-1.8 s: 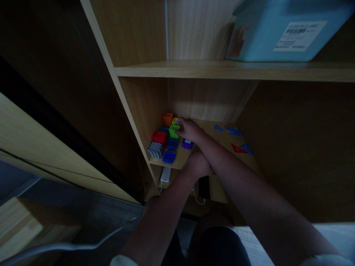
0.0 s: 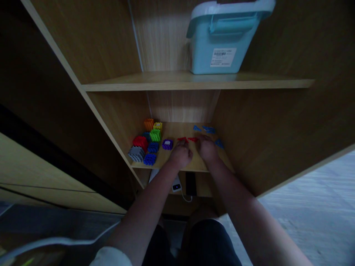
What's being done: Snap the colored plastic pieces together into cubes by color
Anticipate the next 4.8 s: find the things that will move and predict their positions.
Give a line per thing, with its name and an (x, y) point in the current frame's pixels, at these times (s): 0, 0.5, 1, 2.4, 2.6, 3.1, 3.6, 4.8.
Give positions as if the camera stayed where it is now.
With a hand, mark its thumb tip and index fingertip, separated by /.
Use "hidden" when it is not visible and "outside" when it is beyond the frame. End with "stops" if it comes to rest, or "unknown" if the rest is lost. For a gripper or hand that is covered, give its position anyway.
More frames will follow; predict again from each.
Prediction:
red triangular piece: (181, 139) (187, 139) (188, 142) (188, 145) (188, 145) (188, 144) (188, 145) hidden
stack of purple square pieces: (168, 144) (168, 144) (168, 144) (168, 144) (168, 144) (168, 144) (167, 140) (168, 133)
left hand: (190, 151)/(189, 146) (190, 150)/(190, 143) (190, 150)/(191, 145) (182, 147)/(188, 144) (181, 147)/(187, 144) (180, 160)/(177, 158) (180, 153)/(174, 151) (174, 141)/(174, 141)
right hand: (201, 144)/(196, 139) (195, 141)/(198, 142) (200, 142)/(200, 143) (191, 146)/(189, 145) (192, 147)/(189, 146) (192, 146)/(189, 145) (192, 146)/(189, 146) (176, 147)/(172, 149)

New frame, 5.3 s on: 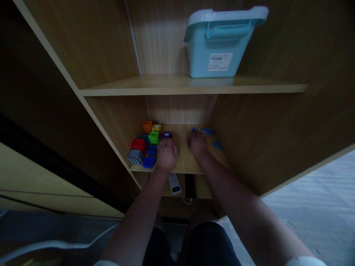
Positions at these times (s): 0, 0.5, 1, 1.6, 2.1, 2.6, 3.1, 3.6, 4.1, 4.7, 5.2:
blue triangular piece: (194, 129) (193, 130) (191, 136) (187, 143) (186, 146) (185, 151) stops
blue triangular piece: (205, 131) hidden hidden (192, 141) (191, 142) (191, 142) (194, 142) (192, 143) (186, 147) stops
blue triangular piece: (217, 145) (217, 145) (217, 145) (217, 145) (217, 145) (217, 145) (217, 145) (217, 145) (217, 145) (217, 145) (208, 143)
left hand: (173, 143)/(174, 143) (176, 144)/(177, 145) (178, 145)/(178, 147) (184, 152)/(186, 149) (185, 153)/(187, 153) (187, 155)/(186, 154) (177, 150)/(180, 148) (180, 152)/(183, 152) (179, 151)/(181, 146) (179, 151)/(182, 149) (179, 151)/(182, 149)
right hand: (188, 139)/(190, 135) (194, 133)/(194, 131) unknown

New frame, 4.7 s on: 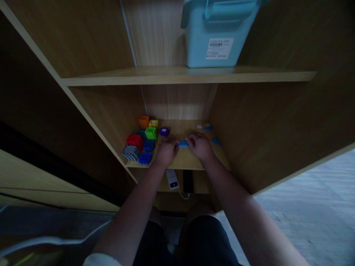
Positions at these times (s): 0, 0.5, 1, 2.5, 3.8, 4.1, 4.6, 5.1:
blue triangular piece: (216, 140) (206, 139) (197, 137) (182, 142) stops
blue triangular piece: (208, 128) (208, 128) (208, 128) (208, 128) (208, 128) (208, 128) (208, 128) (200, 135)
right hand: (189, 140)/(190, 140) (198, 141)/(193, 137) (200, 141)/(198, 139) (187, 144)/(185, 144) (186, 147)/(185, 144) (189, 143)/(187, 140) (196, 134)/(203, 128) (199, 136)/(200, 132)

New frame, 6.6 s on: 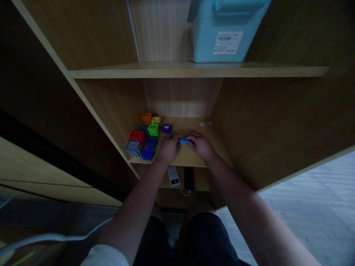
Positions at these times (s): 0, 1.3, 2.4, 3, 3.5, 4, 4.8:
blue triangular piece: (183, 142) (185, 139) (179, 131) stops
blue triangular piece: (183, 141) (185, 138) (179, 130) stops
blue triangular piece: (183, 140) (185, 138) (179, 130) stops
blue triangular piece: (184, 140) (185, 138) (179, 130) stops
small white piece: (202, 124) (202, 124) hidden hidden (188, 141) (183, 142) (185, 144)
small white piece: (210, 123) (210, 123) hidden hidden (191, 141) (191, 142) (186, 142)
right hand: (186, 141)/(184, 142) (186, 142)/(186, 134) unknown

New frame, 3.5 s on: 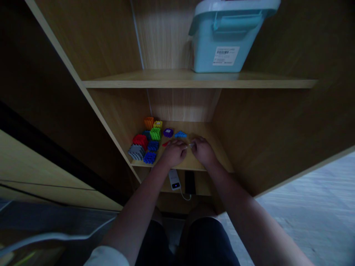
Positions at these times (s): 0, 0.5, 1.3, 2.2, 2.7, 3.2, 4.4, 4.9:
small white piece: (189, 145) (184, 146) (186, 148) (186, 146) (186, 149) hidden (181, 141) (181, 141)
small white piece: (192, 145) (192, 146) (187, 145) (187, 145) (187, 149) hidden (181, 141) (181, 141)
right hand: (194, 145)/(190, 144) (191, 145)/(193, 144) (186, 148)/(185, 143) (185, 149)/(184, 145) (185, 150)/(185, 150) (186, 150)/(183, 151) (189, 141)/(188, 139) (184, 137)/(186, 136)

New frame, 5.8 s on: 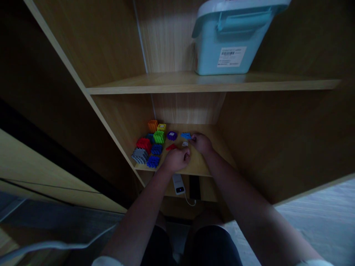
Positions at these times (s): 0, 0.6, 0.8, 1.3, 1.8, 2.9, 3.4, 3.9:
right hand: (190, 140)/(191, 141) (190, 140)/(192, 141) (190, 139)/(192, 141) (191, 137)/(192, 139) (196, 134)/(197, 136) (182, 140)/(176, 133) (175, 139)/(172, 133) unknown

